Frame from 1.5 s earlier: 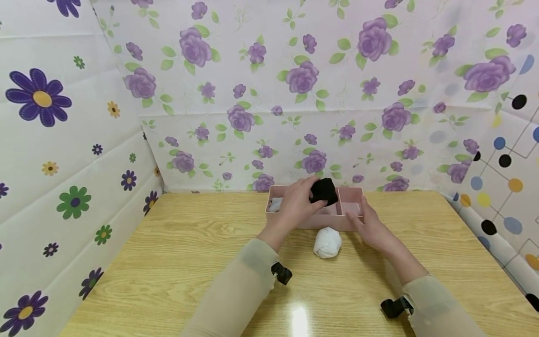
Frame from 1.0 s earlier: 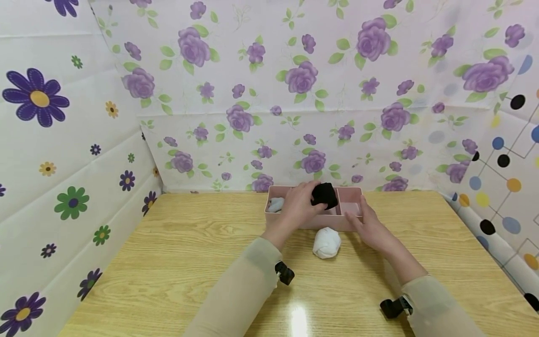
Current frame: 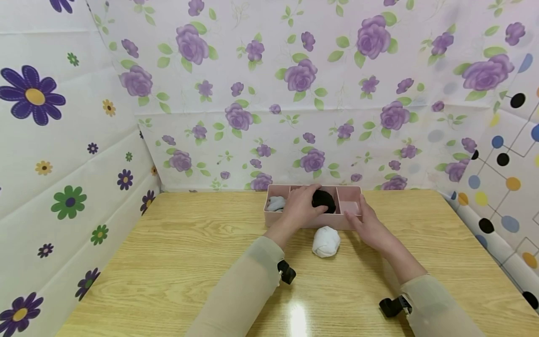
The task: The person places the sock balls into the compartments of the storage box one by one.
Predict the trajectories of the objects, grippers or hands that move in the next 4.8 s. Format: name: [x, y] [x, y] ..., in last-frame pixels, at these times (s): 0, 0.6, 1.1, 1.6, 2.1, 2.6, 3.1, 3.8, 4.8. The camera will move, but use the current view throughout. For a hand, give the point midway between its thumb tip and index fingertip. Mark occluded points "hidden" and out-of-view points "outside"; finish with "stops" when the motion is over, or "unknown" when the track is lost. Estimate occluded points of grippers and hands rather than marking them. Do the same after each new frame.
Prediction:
left hand: [320, 195] [319, 193] [309, 190] [294, 188] [277, 185] [271, 188] [272, 192] [273, 193] unknown

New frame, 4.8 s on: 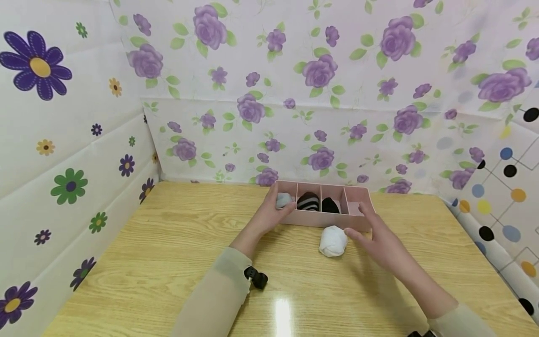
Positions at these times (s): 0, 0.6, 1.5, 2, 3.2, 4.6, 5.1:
white sock ball: [334, 241] [334, 241] [334, 241] [334, 241] [334, 242] [355, 213] [363, 201]
right hand: [347, 213] [335, 231] [328, 234] [326, 235] [327, 235] [350, 208] [357, 196]

